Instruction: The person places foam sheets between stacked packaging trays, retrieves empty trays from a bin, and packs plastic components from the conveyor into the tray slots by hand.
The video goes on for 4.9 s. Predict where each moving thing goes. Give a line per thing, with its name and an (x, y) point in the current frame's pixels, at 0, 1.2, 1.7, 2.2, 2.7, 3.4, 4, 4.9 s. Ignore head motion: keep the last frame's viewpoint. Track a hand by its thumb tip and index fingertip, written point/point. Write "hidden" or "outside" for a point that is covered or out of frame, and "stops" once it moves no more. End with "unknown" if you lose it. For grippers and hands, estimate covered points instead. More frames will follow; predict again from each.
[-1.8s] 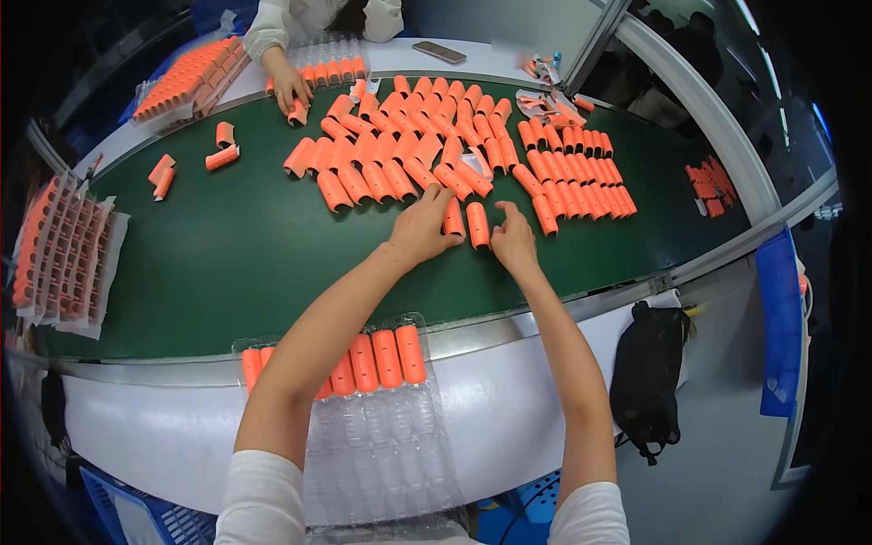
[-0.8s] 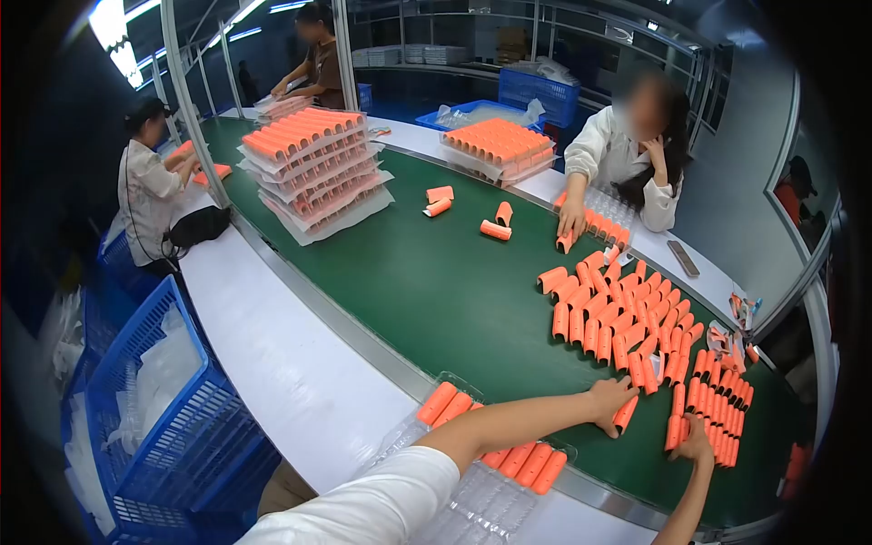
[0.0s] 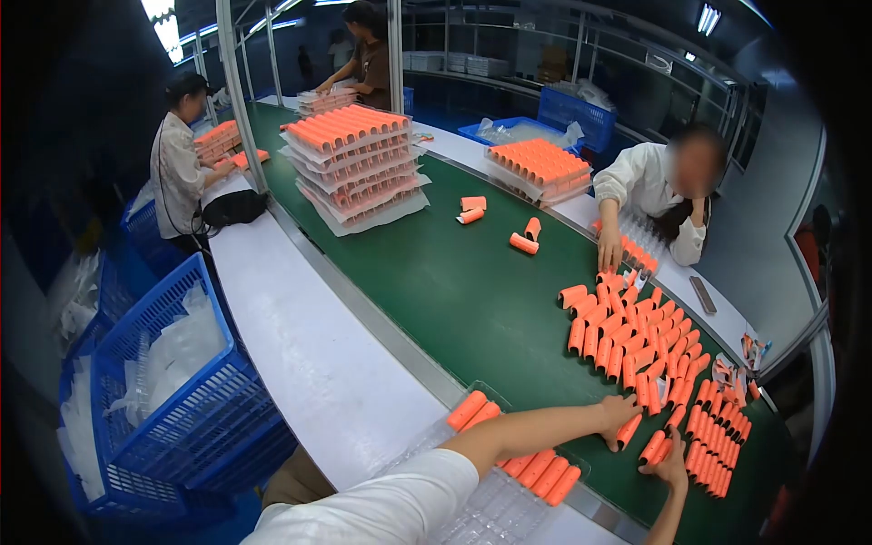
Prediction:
pair of orange plastic shells: (627, 428) (447, 465) (512, 504) stops
pair of orange plastic shells: (655, 448) (478, 488) (537, 521) stops
pair of orange plastic shells: (583, 339) (583, 339) (583, 339) (583, 345) (568, 375) (564, 396) (553, 523) (564, 538)
pair of orange plastic shells: (609, 357) (609, 357) (609, 357) (605, 361) (599, 388) (617, 420) outside outside
left hand: (606, 454)/(637, 408) (447, 490)/(487, 448) (570, 368)/(584, 324) (579, 369)/(594, 328) (564, 401)/(578, 357) (559, 428)/(575, 375) outside/(583, 523) outside
right hand: (641, 474)/(672, 432) (480, 516)/(516, 478) (604, 391)/(621, 356) (592, 386)/(611, 344) (587, 416)/(609, 367) (601, 448)/(635, 403) outside/(617, 542) outside

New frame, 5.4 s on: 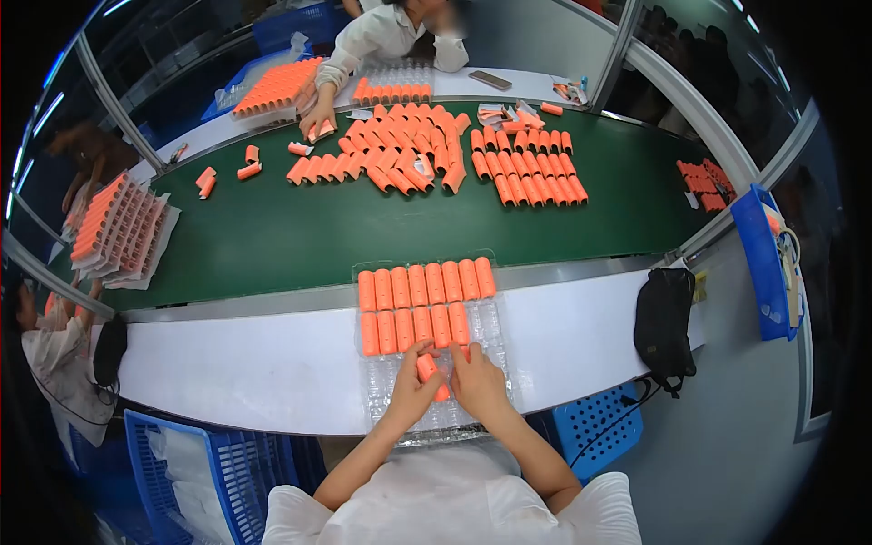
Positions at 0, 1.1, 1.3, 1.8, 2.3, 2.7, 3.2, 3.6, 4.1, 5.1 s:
pair of orange plastic shells: (443, 373) (496, 339) (495, 338) (524, 321) (519, 312) (585, 289) stops
pair of orange plastic shells: hidden hidden hidden (512, 190) (512, 190) (512, 190) (510, 195) (499, 204) (476, 355) (559, 313)
pair of orange plastic shells: hidden hidden hidden (537, 189) (537, 189) (537, 189) (528, 199) (544, 212) (493, 355) (507, 361)
left hand: (444, 371)/(431, 342) (491, 378)/(491, 341) (476, 371)/(481, 346) (477, 366)/(486, 345) (490, 363)/(498, 342) (514, 214)/(509, 178) (512, 218)/(504, 180) (500, 229)/(486, 185) (471, 385)/(470, 333) (556, 218)/(549, 179)
right hand: (454, 374)/(454, 348) (508, 344)/(510, 306) (493, 371)/(503, 361) (527, 332)/(542, 338) (526, 298)/(539, 307) (546, 216)/(545, 180) (535, 222)/(526, 185) (540, 234)/(548, 191) (498, 379)/(495, 334) (568, 218)/(559, 182)

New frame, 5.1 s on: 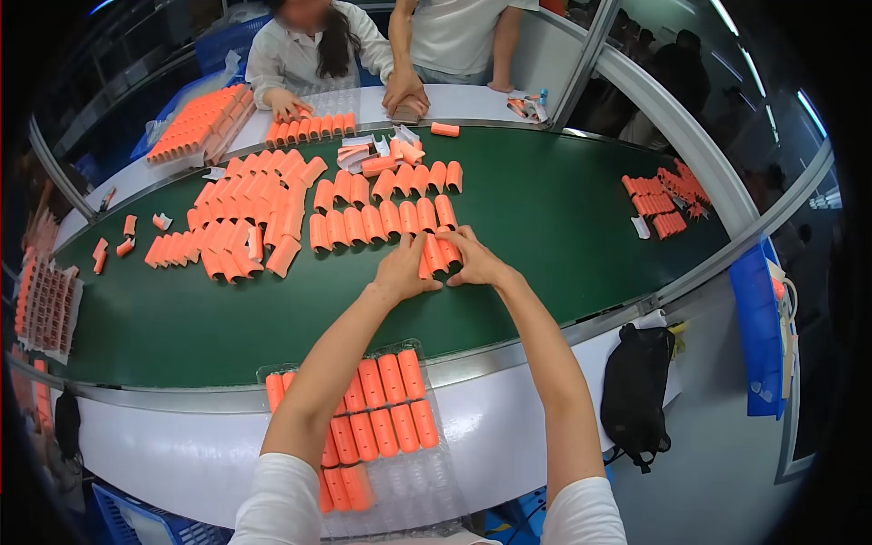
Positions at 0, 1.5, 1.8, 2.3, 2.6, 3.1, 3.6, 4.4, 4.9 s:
bunch of orange plastic shells: (435, 253) (424, 471) (445, 454) stops
orange plastic shell: (446, 211) (446, 211) (446, 211) (442, 233) (475, 268) (480, 447) (507, 428) stops
left hand: (434, 290)/(422, 235) (424, 509)/(423, 465) (428, 505)/(426, 464) (438, 497)/(436, 458) (444, 494)/(444, 454) (448, 493)/(445, 450) (349, 264)/(342, 204) (359, 259)/(347, 209) (365, 259)/(349, 213)
right hand: (452, 288)/(440, 235) (462, 484)/(455, 459) (456, 311)/(461, 274) (439, 253)/(433, 223) (464, 285)/(470, 256) (481, 466)/(472, 442) (414, 264)/(412, 198) (385, 254)/(378, 202) (387, 253)/(374, 209)

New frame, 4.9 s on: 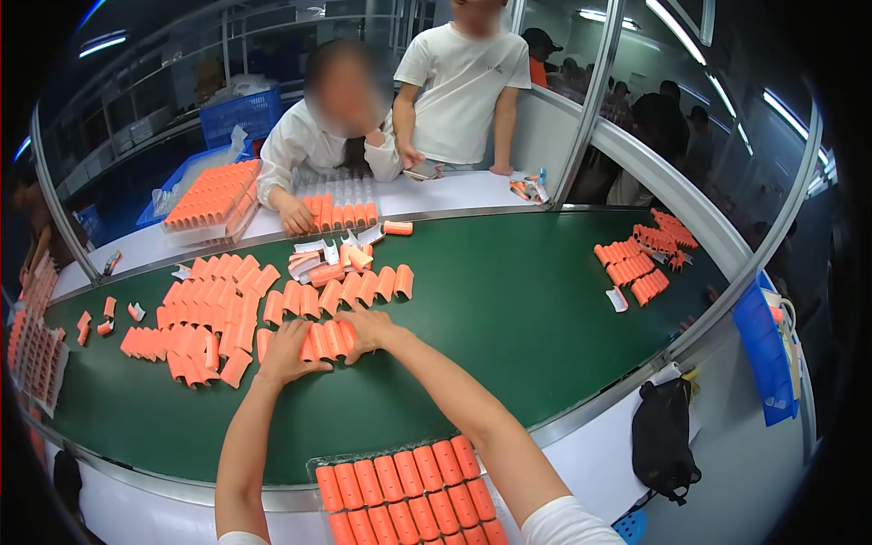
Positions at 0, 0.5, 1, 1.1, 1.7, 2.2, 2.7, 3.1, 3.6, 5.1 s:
row of orange plastic shells: (327, 341) (331, 349) (416, 507) outside outside outside outside outside stops
left hand: (329, 371)/(310, 322) (336, 381)/(319, 332) (401, 544)/(390, 494) outside outside outside outside outside outside outside
right hand: (352, 364)/(337, 317) (355, 374)/(342, 326) (445, 527)/(430, 478) outside/(446, 544) outside outside outside outside outside outside/(564, 525)

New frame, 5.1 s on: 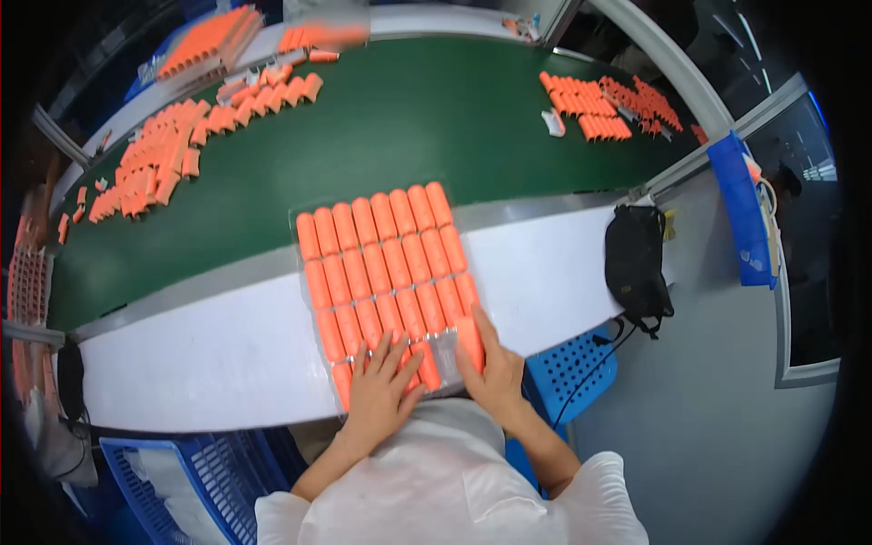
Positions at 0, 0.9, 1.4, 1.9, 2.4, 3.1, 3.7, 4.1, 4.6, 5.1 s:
pair of orange plastic shells: hidden (255, 105) (255, 105) (253, 108) (263, 107) (313, 127) (412, 305) (390, 311) (318, 165) (300, 157)
bunch of orange plastic shells: hidden (289, 94) (289, 94) (278, 98) (282, 101) (350, 110) (520, 329) (519, 322) (530, 313) (530, 313)
orange plastic shell: hidden hidden hidden hidden hidden hidden hidden hidden (486, 187) (411, 145)
left hand: (424, 389)/(419, 352) (416, 384)/(412, 350) (237, 150)/(228, 124) (261, 133)/(250, 96) (272, 130)/(262, 96) (324, 150)/(307, 105) (426, 339)/(409, 272) (412, 340)/(383, 282) (334, 184)/(307, 144) (324, 187)/(300, 163)
right hand: (460, 349)/(480, 306) (428, 352)/(428, 333) (328, 145)/(330, 102) (283, 120)/(282, 80) (287, 123)/(282, 90) (353, 140)/(345, 92) (527, 356)/(515, 303) (532, 349)/(526, 289) (476, 179)/(473, 154) (420, 139)/(429, 109)

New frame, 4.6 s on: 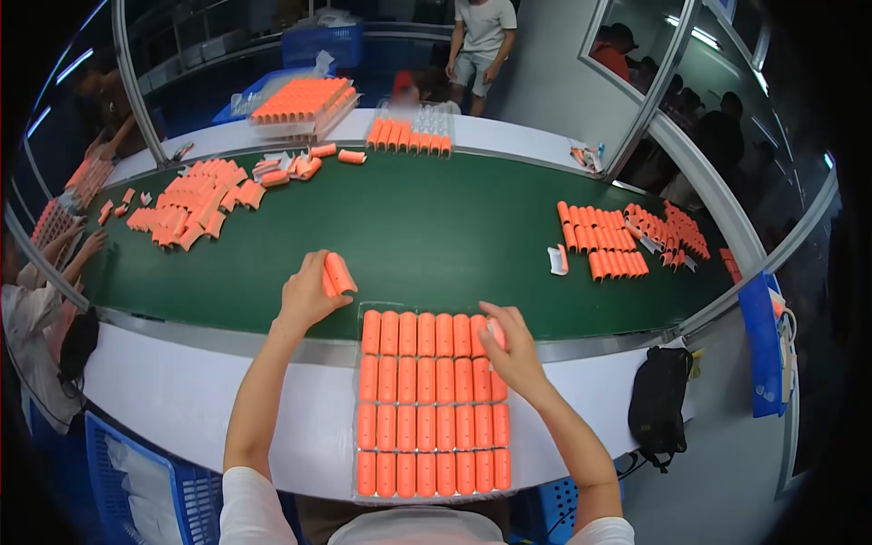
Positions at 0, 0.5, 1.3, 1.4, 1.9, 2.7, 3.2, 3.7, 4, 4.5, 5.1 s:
pair of orange plastic shells: (337, 275) (324, 254) stops
orange plastic shell: (496, 334) (434, 269) (425, 268) stops
white foam sheet: hidden hidden (156, 536) (156, 536) (149, 505) (486, 400) (504, 384) (508, 388) (502, 396) (479, 426) (479, 426)
left hand: (347, 301)/(328, 254) (337, 299)/(319, 267) (179, 502)/(161, 496) (147, 499)/(126, 504) (97, 488)/(101, 482) (503, 496)/(502, 461) (482, 482)/(471, 446) (501, 453)/(492, 410) (513, 451)/(512, 412) (403, 503)/(382, 479) unknown
right hand: (483, 332)/(486, 305) (441, 269)/(457, 237) (506, 354)/(522, 322) (513, 316)/(530, 293) (489, 374)/(494, 338) (532, 426)/(541, 379) (556, 403)/(576, 367) (575, 410)/(590, 364) (542, 389)/(544, 333) (469, 335)/(474, 303) (484, 337)/(484, 299)

